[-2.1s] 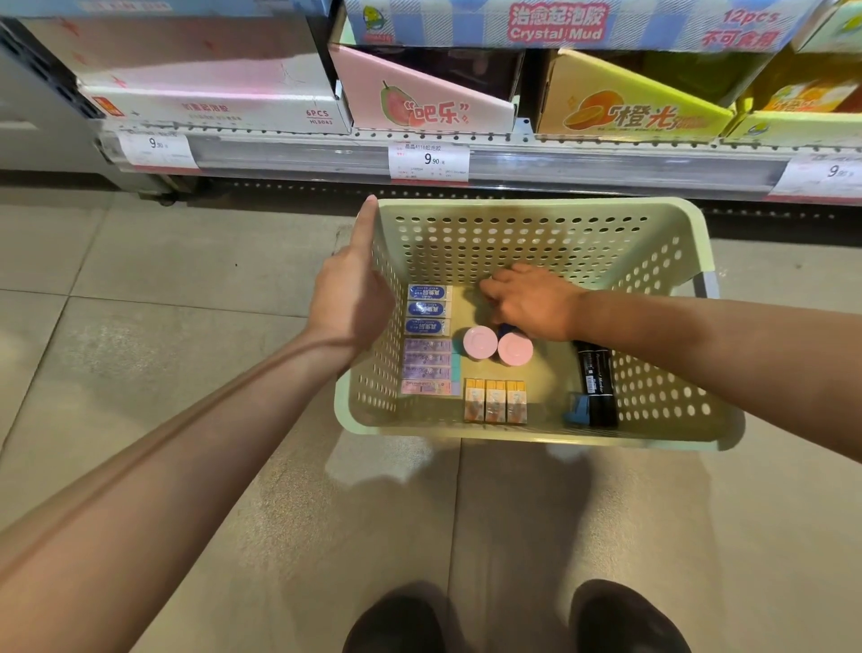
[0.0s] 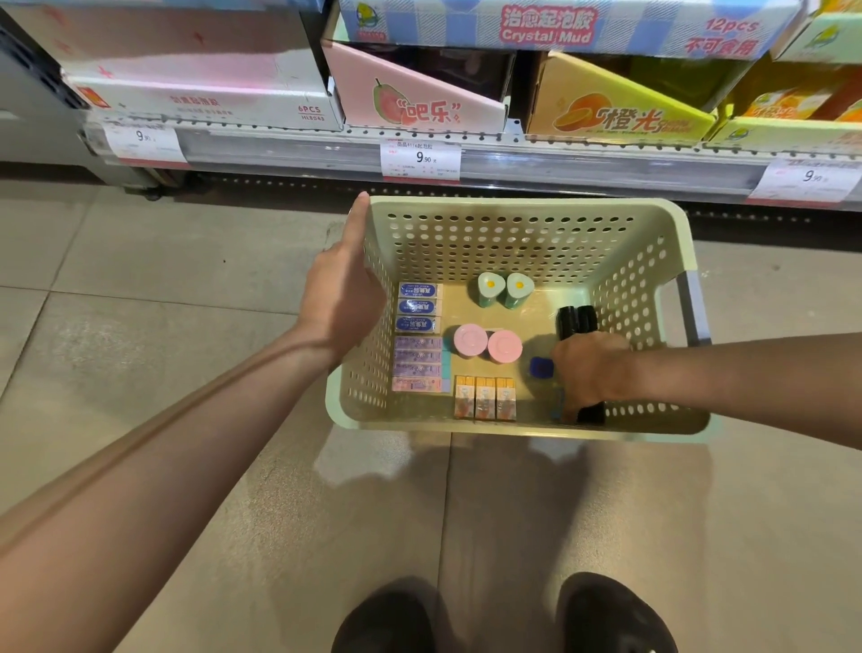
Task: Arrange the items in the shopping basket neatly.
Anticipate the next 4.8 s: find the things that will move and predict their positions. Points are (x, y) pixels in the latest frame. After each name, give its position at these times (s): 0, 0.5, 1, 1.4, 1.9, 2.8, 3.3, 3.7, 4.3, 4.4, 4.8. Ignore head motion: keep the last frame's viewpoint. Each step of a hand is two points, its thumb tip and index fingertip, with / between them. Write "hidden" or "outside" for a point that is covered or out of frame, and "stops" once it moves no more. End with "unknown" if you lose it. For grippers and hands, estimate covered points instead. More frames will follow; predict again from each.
light blue square pencil sharpener: hidden hidden hidden (563, 365) (561, 336) hidden hidden hidden hidden hidden hidden
pair of black markers: (579, 327) (579, 327) (579, 327) (579, 327) (579, 327) (579, 327) (579, 327) (579, 327) (579, 327) (579, 327) (584, 403)

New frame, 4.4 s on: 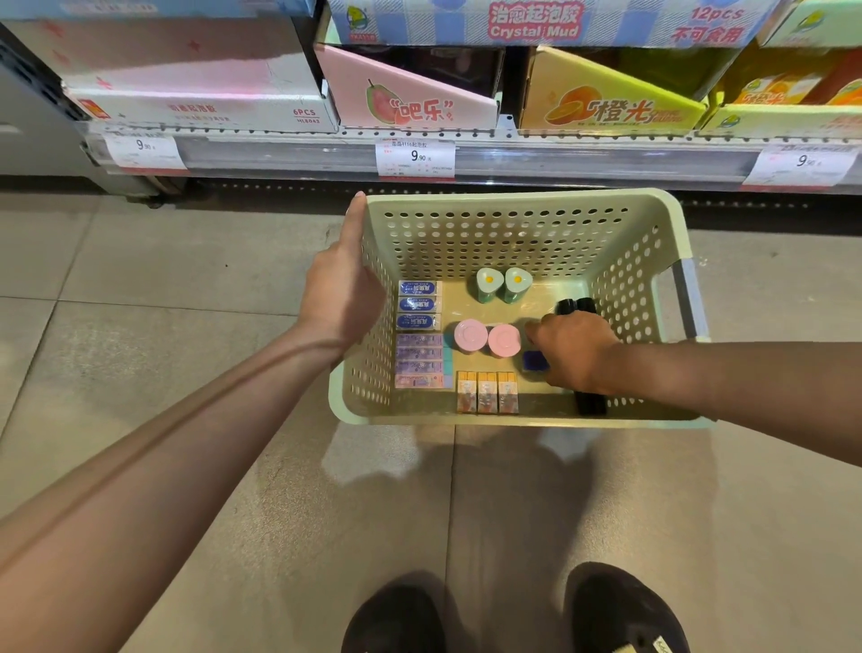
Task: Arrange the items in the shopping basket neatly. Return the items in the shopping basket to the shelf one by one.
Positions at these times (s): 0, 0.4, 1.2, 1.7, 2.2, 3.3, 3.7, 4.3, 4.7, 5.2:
light green plastic shopping basket: (520, 311) (514, 313) (513, 316) (500, 308) (501, 222) hidden hidden hidden hidden hidden
light blue square pencil sharpener: hidden hidden (574, 365) (562, 363) (592, 301) hidden hidden hidden hidden hidden
pink cylindrical pencil sharpener: (504, 341) (504, 341) (500, 340) (488, 337) (483, 283) hidden hidden hidden hidden hidden
lilac cylindrical pencil sharpener: (470, 335) (470, 335) (467, 336) (454, 331) (440, 276) hidden hidden hidden hidden hidden
pair of black markers: (590, 401) (592, 396) (579, 354) (570, 351) (593, 295) hidden hidden hidden hidden hidden
teal triangular pencil sharpener: (489, 283) (488, 284) (487, 285) (476, 280) (468, 206) hidden hidden hidden hidden hidden
left hand: (360, 267)/(353, 186) (369, 275)/(348, 183) (373, 329)/(387, 277) (336, 307)/(354, 261) (253, 231)/(295, 161) unknown
right hand: (537, 363)/(533, 329) (532, 352)/(551, 312) (647, 320)/(681, 237) (662, 309)/(679, 226) (755, 207)/(773, 75) unknown

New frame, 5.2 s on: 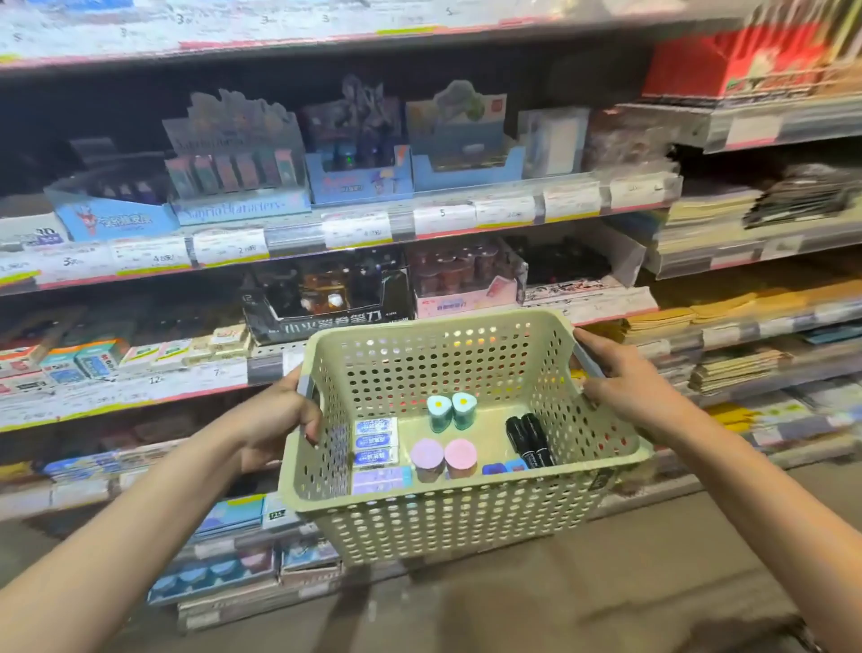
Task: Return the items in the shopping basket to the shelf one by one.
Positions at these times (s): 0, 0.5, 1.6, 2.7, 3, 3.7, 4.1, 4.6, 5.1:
light green plastic shopping basket: (454, 434) (514, 387) (548, 355) (559, 360) (554, 363) (545, 367) stops
light blue square pencil sharpener: (516, 467) (566, 418) (595, 377) (604, 383) (597, 384) (587, 389) stops
pink cylindrical pencil sharpener: (461, 458) (516, 411) (549, 375) (549, 360) (506, 285) hidden hidden hidden hidden
lilac cylindrical pencil sharpener: (427, 458) (485, 410) (523, 377) (532, 384) (527, 385) (517, 390) stops
pair of black markers: (531, 443) (580, 398) (603, 360) (612, 368) (605, 369) (597, 375) stops
teal triangular pencil sharpener: (439, 412) (496, 371) (523, 342) (531, 348) (525, 349) (516, 353) stops
left hand: (321, 436)/(349, 381) (387, 390)/(411, 342) (436, 367)/(446, 328) (450, 376)/(455, 337) (442, 378)/(452, 335) (431, 386)/(442, 344) (431, 379)/(442, 341) stops
right hand: (588, 380)/(568, 318) (632, 343)/(609, 300) (535, 357)/(515, 345) (552, 374)/(550, 356) (514, 280)/(494, 271) (495, 265)/(483, 262) (491, 268)/(489, 268) (490, 269)/(465, 266) (500, 282)/(495, 284)

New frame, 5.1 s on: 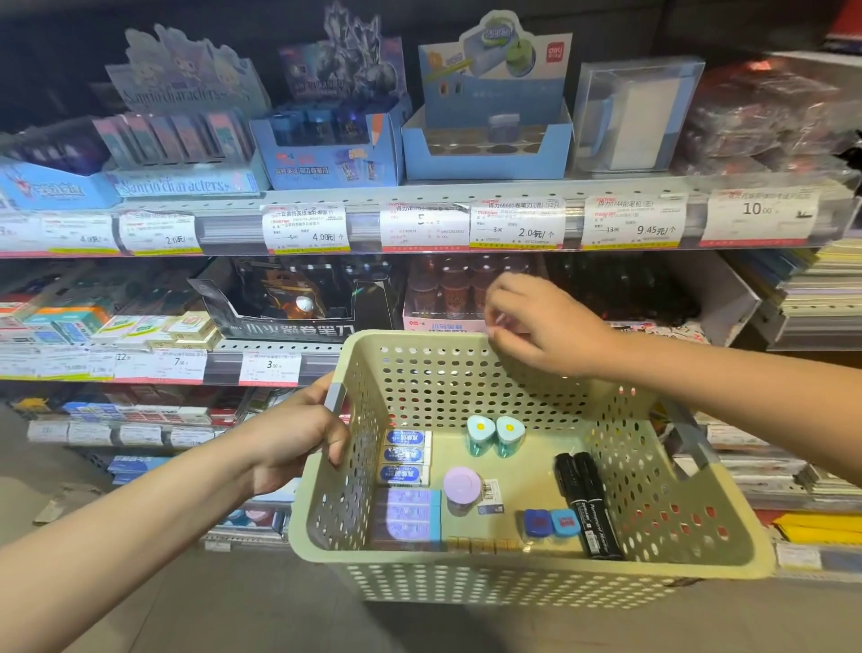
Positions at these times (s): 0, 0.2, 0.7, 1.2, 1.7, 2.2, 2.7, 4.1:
lilac cylindrical pencil sharpener: (462, 489) (464, 490) (465, 493) (465, 458) (472, 345) (523, 294) hidden hidden
left hand: (334, 461)/(386, 395) (332, 463)/(385, 399) (333, 464)/(387, 396) (333, 464)/(384, 401) (336, 460)/(385, 399) (333, 466)/(381, 411) stops
right hand: (488, 329)/(487, 327) (481, 401)/(488, 402) (468, 505)/(430, 461) (457, 472)/(435, 437) (487, 369)/(481, 328) (526, 295)/(536, 277) (533, 287)/(521, 256) (540, 391)/(545, 389)

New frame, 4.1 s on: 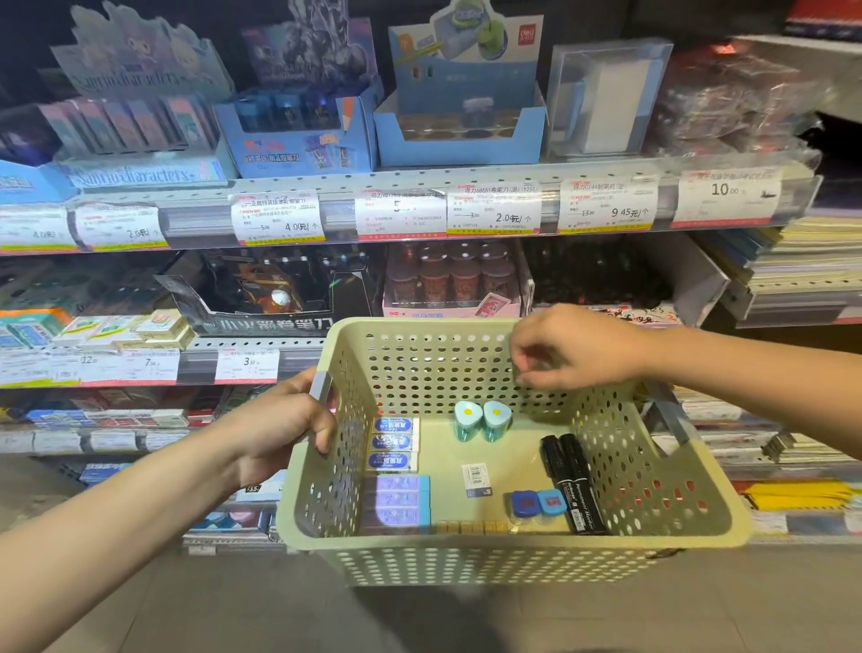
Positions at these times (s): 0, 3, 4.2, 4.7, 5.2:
light green plastic shopping basket: (501, 451) (530, 455) (537, 454) (538, 438) (528, 445)
light blue square pencil sharpener: (551, 502) (586, 513) (591, 513) (594, 499) (599, 506)
pair of black markers: (572, 483) (617, 504) hidden (621, 471) (593, 451)
teal triangular pencil sharpener: (467, 419) (497, 423) (502, 420) (506, 407) (509, 412)
left hand: (318, 450)/(361, 399) (342, 444)/(391, 393) (344, 444)/(391, 393) (343, 432)/(395, 382) (344, 431)/(398, 378)
right hand: (521, 375)/(526, 373) (610, 458)/(579, 462) unknown

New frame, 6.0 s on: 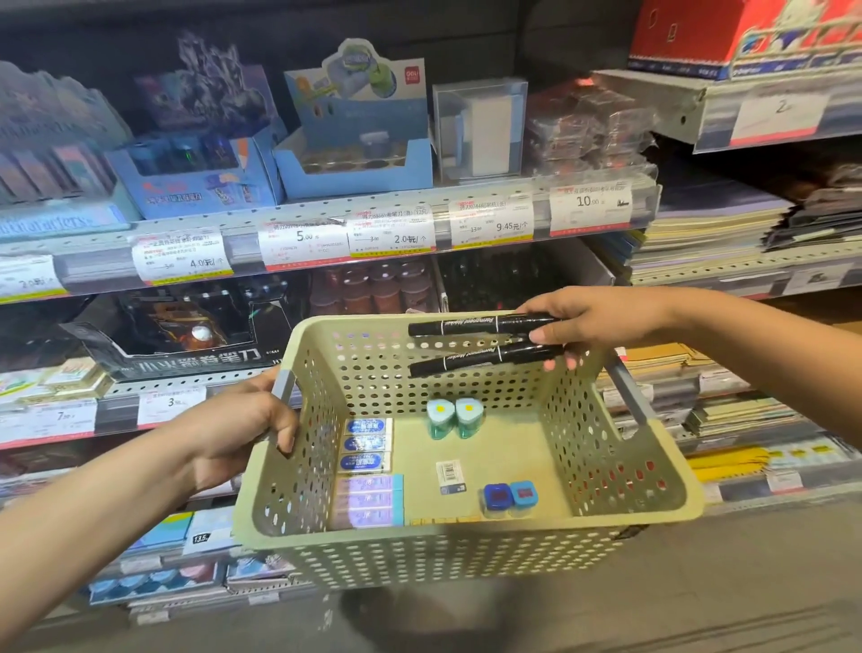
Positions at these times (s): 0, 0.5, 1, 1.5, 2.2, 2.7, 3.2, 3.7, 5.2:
light green plastic shopping basket: (461, 447) (447, 450) (449, 452) (482, 433) (488, 436) (490, 434) (499, 436) (511, 431) (432, 383)
light blue square pencil sharpener: (524, 494) (510, 496) (513, 503) (548, 473) (551, 476) (546, 479) (558, 477) (569, 472) (497, 423)
pair of black markers: (485, 342) (516, 288) (520, 276) hidden hidden hidden hidden hidden hidden
teal triangular pencil sharpener: (440, 417) (429, 419) (434, 421) (464, 402) (465, 407) (463, 407) (468, 409) (474, 416) (401, 355)
left hand: (281, 454)/(338, 398) (273, 451)/(325, 400) (277, 451)/(333, 399) (316, 444)/(365, 391) (322, 450)/(363, 401) (318, 449)/(363, 395) (322, 458)/(362, 402) (324, 461)/(365, 402) (212, 387)/(260, 334)
right hand: (528, 336)/(504, 328) (547, 299)/(531, 299) (536, 271)/(538, 267) (525, 270)/(520, 262) (500, 281)/(520, 273) (506, 271)/(518, 267) (485, 367)/(489, 366) (460, 396)/(460, 388) (413, 342)/(394, 334)

